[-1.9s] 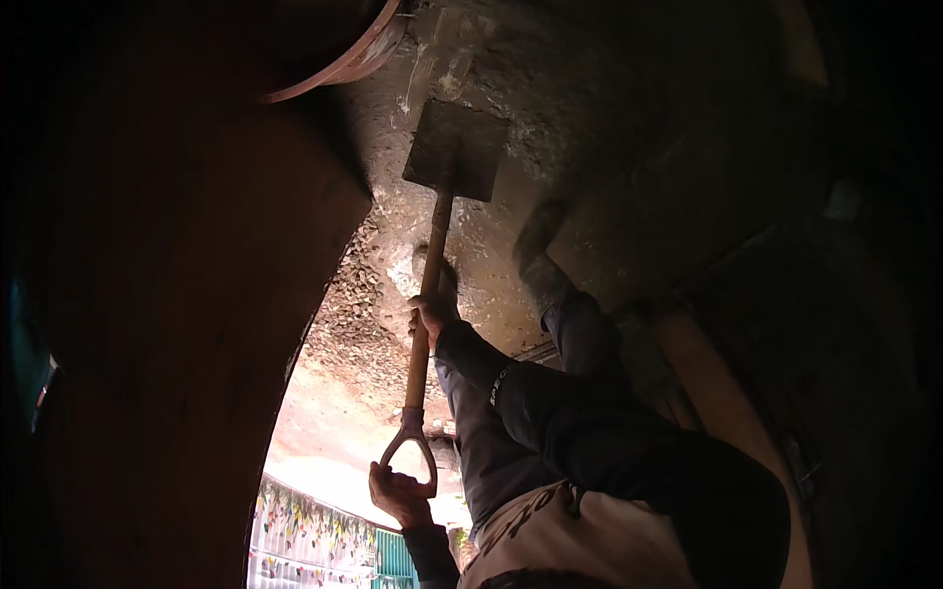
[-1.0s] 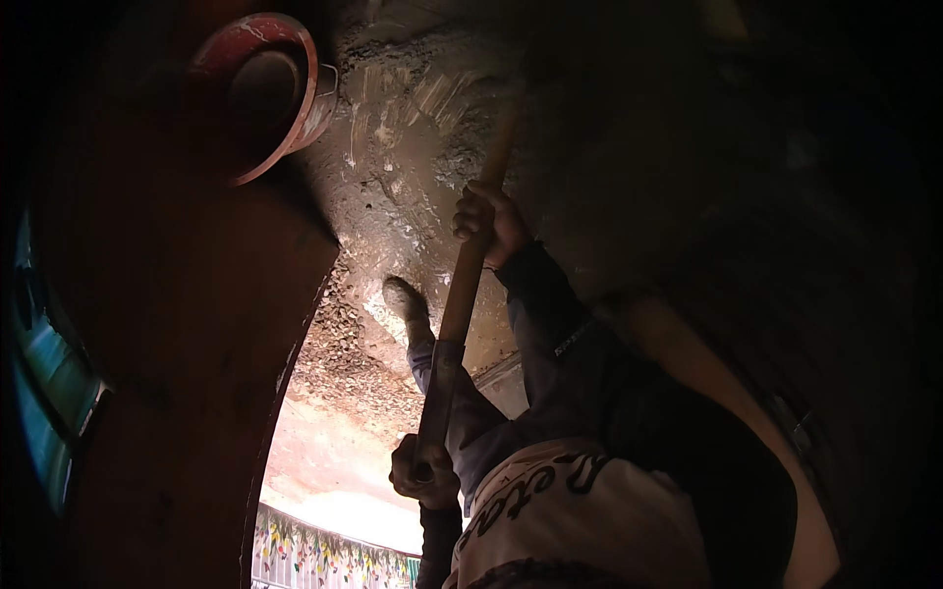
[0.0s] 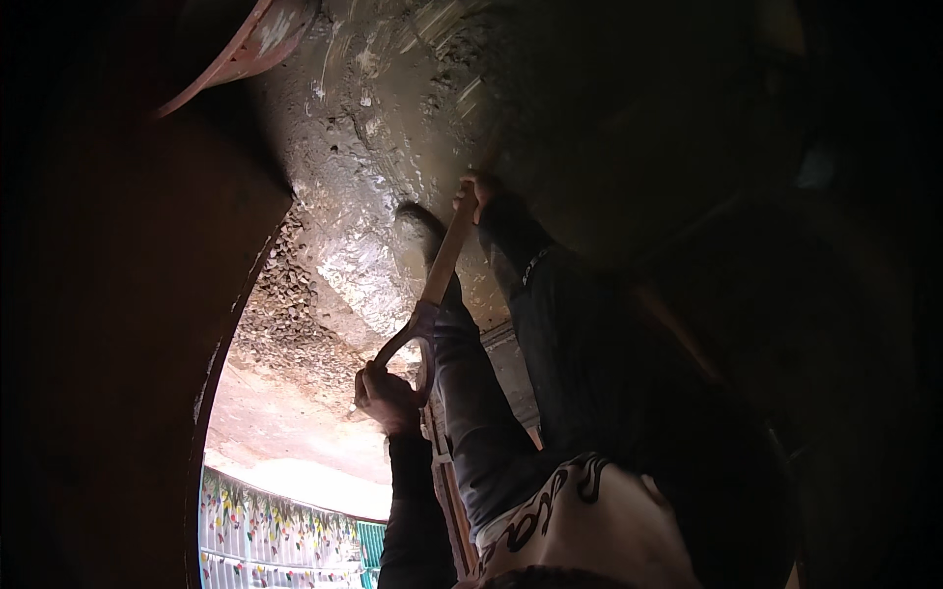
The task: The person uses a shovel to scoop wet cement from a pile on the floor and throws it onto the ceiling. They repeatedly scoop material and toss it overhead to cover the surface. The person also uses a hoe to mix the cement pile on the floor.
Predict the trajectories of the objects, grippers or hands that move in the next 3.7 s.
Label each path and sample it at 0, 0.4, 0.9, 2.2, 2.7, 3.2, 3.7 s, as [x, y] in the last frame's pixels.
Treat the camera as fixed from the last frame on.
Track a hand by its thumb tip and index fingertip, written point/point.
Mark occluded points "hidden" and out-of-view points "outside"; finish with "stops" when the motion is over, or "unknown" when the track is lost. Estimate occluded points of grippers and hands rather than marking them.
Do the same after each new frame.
square shovel with wooden shaft and D-grip: [452, 247] [468, 233] [471, 238] [711, 224] [598, 259] [412, 340] [506, 251]
left hand: [380, 379]/[378, 375] [404, 354]/[399, 356] [369, 402]/[385, 413] [652, 242]/[664, 258] [475, 392]/[471, 400] [343, 537]/[357, 547] [413, 361]/[416, 355]
right hand: [457, 184]/[462, 187] [477, 168]/[484, 171] [461, 208]/[464, 213] [721, 192]/[710, 191] [603, 225]/[602, 227] [391, 334]/[389, 339] [513, 196]/[516, 200]

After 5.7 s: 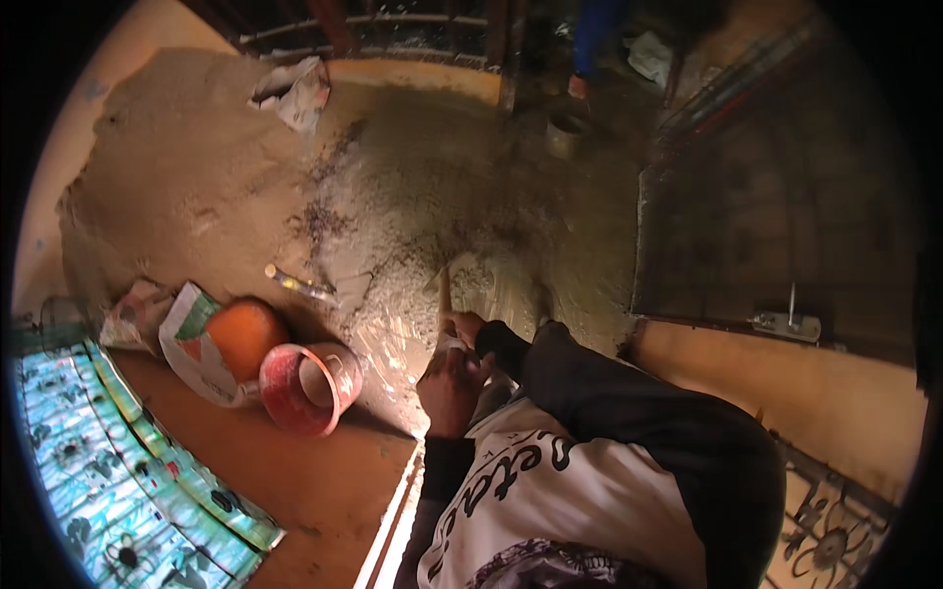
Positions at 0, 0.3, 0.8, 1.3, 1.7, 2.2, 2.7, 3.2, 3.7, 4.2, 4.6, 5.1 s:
square shovel with wooden shaft and D-grip: [446, 312] [460, 303] [433, 294] [425, 297] [421, 304] [428, 300] [438, 300] stops
left hand: [483, 353]/[465, 365] [465, 314]/[438, 325] [419, 249]/[403, 278] [415, 260]/[401, 280] [419, 259]/[403, 276] [420, 260]/[403, 278] [413, 262]/[402, 286] [401, 265]/[391, 286] [410, 259]/[401, 279] [401, 271]/[391, 290] [410, 263]/[401, 281] [407, 269]/[397, 288]
right hand: [450, 308]/[450, 316] [581, 296]/[566, 304] [615, 366]/[610, 364] [594, 325]/[594, 323] [590, 349]/[593, 361] [586, 341]/[590, 352] [616, 324]/[623, 336] [625, 316]/[627, 322] [633, 319]/[635, 324] [626, 321]/[627, 330] [637, 320]/[631, 327] [628, 325]/[629, 328]

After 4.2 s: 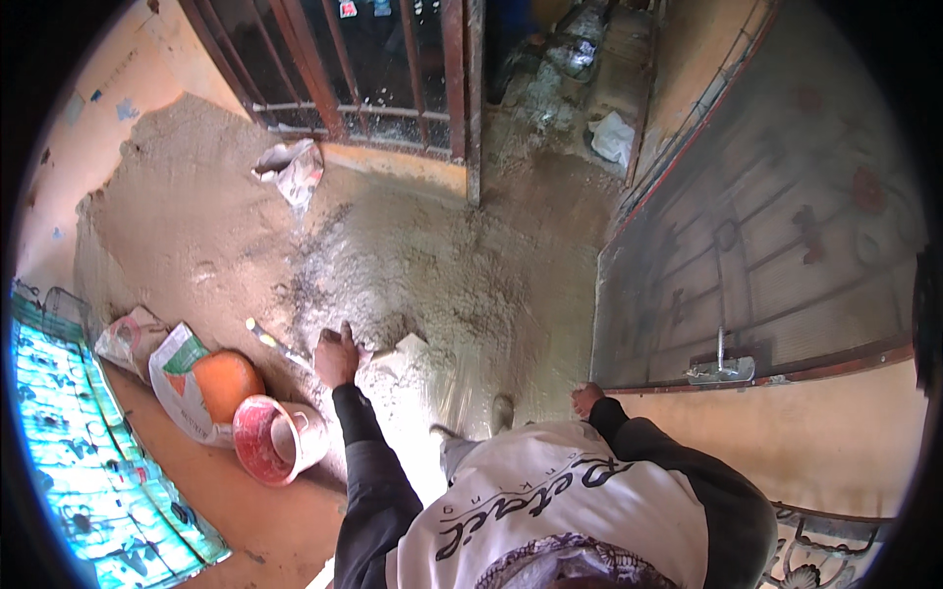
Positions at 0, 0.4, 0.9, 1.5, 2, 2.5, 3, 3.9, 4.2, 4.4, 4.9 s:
square shovel with wooden shaft and D-grip: [374, 355] [380, 348] [380, 354] [383, 355] [382, 352] [390, 348] [398, 345] [383, 350] [379, 351] [379, 350] [400, 340]
right hand: [573, 388]/[574, 397] [584, 387]/[579, 394] [573, 391]/[574, 395] [575, 392]/[575, 396] [577, 391]/[575, 396] [576, 393]/[575, 398] [588, 389]/[585, 394] [581, 378]/[578, 386] [574, 394]/[575, 395] [568, 395]/[568, 398] [596, 384]/[591, 396]

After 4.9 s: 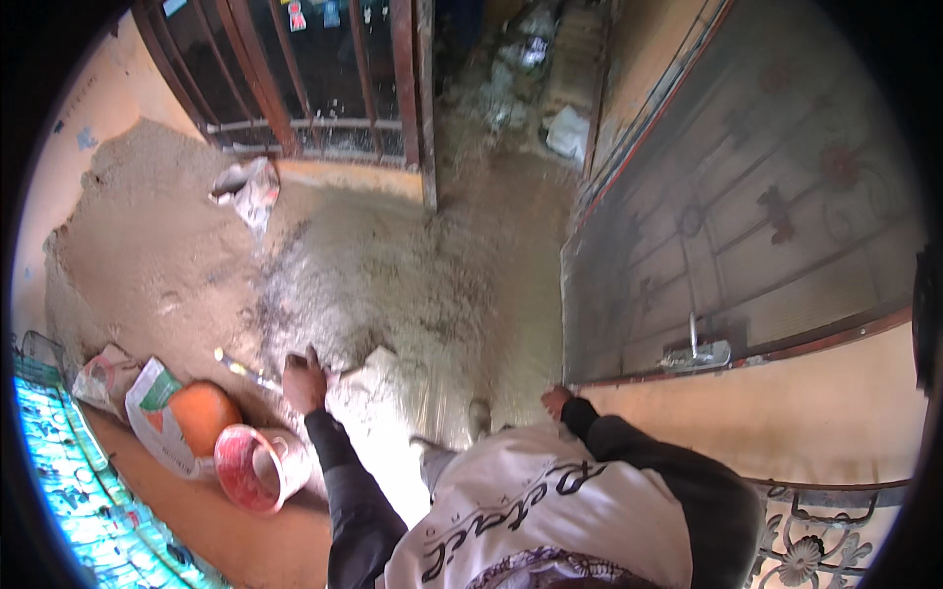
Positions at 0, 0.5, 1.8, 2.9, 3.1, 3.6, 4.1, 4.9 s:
square shovel with wooden shaft and D-grip: [345, 374] [315, 389] [315, 393] [336, 381] [329, 387] [307, 406] [337, 482] [393, 447]
left hand: [311, 348]/[304, 365] [285, 356]/[279, 372] [317, 361]/[304, 372] [345, 376]/[321, 370] [337, 390]/[321, 379] [316, 407]/[304, 402] [296, 526]/[295, 526] [392, 528]/[400, 534]
right hand: [544, 389]/[542, 401] [507, 401]/[507, 410] [476, 438]/[479, 438] [490, 435]/[494, 436] [479, 443]/[482, 445] [460, 443]/[463, 446] [352, 447]/[354, 459] [384, 422]/[388, 424]

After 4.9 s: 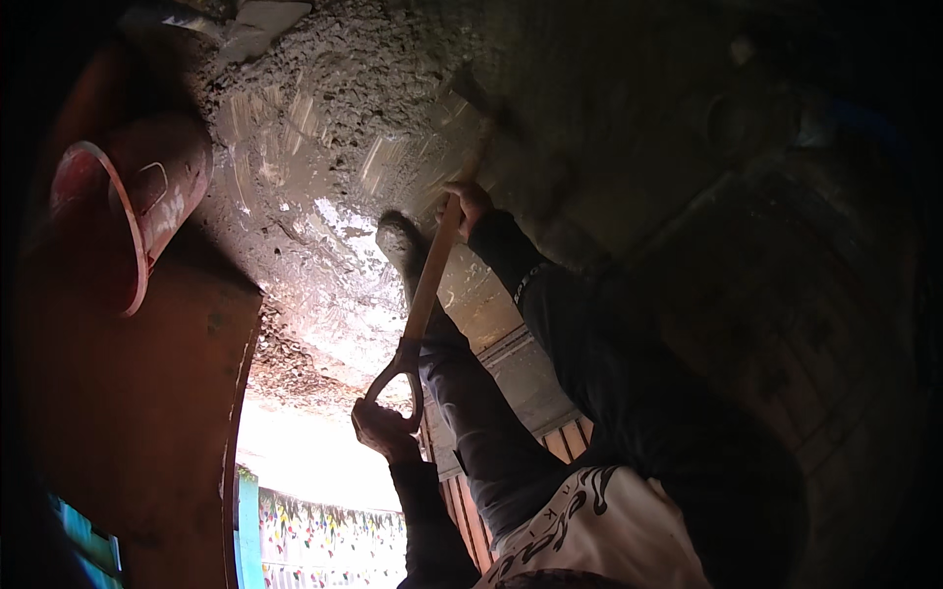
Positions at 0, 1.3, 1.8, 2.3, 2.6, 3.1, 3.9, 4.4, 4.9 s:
square shovel with wooden shaft and D-grip: [441, 250] [661, 258] [669, 258] [460, 311] [435, 287] [536, 239] [686, 263] [606, 269] [391, 369]
left hand: [367, 403]/[375, 414] [530, 319]/[537, 331] [530, 316]/[549, 330] [318, 488]/[335, 502] [309, 449]/[325, 462] [387, 376]/[400, 385] [563, 305]/[576, 319] [413, 398]/[415, 393] outside
right hand: [447, 183]/[449, 188] [660, 226]/[656, 226] [683, 216]/[676, 218] [453, 265]/[456, 270] [431, 244]/[433, 248] [546, 191]/[546, 196] [703, 220]/[694, 214] [605, 213]/[601, 212] [358, 248]/[348, 240]

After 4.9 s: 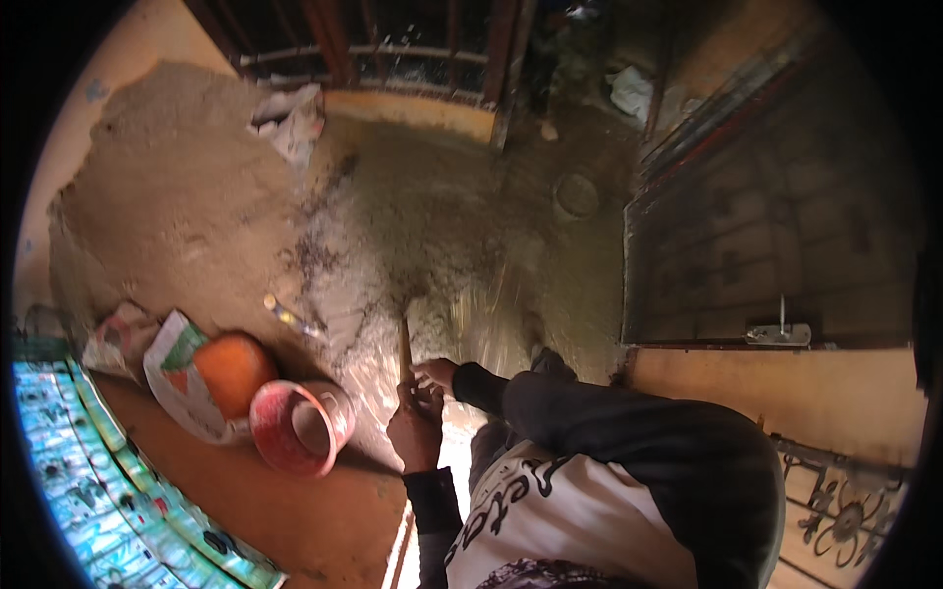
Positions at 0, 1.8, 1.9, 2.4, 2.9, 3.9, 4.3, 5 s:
square shovel with wooden shaft and D-grip: [405, 353] [400, 355] [402, 349] [379, 366] [419, 336] [398, 343] [406, 353] [398, 350]
left hand: [437, 390]/[415, 385] [380, 338]/[377, 355] [375, 337]/[373, 353] [360, 349]/[351, 358] [353, 343]/[349, 361] [357, 350]/[346, 360] [374, 340]/[366, 354] [352, 349]/[337, 360]
right hand: [411, 364]/[413, 372] [571, 348]/[570, 348] [582, 345]/[580, 348] [596, 329]/[591, 334] [620, 305]/[619, 310] [617, 303]/[613, 307] [631, 304]/[631, 306] [621, 324]/[624, 323]

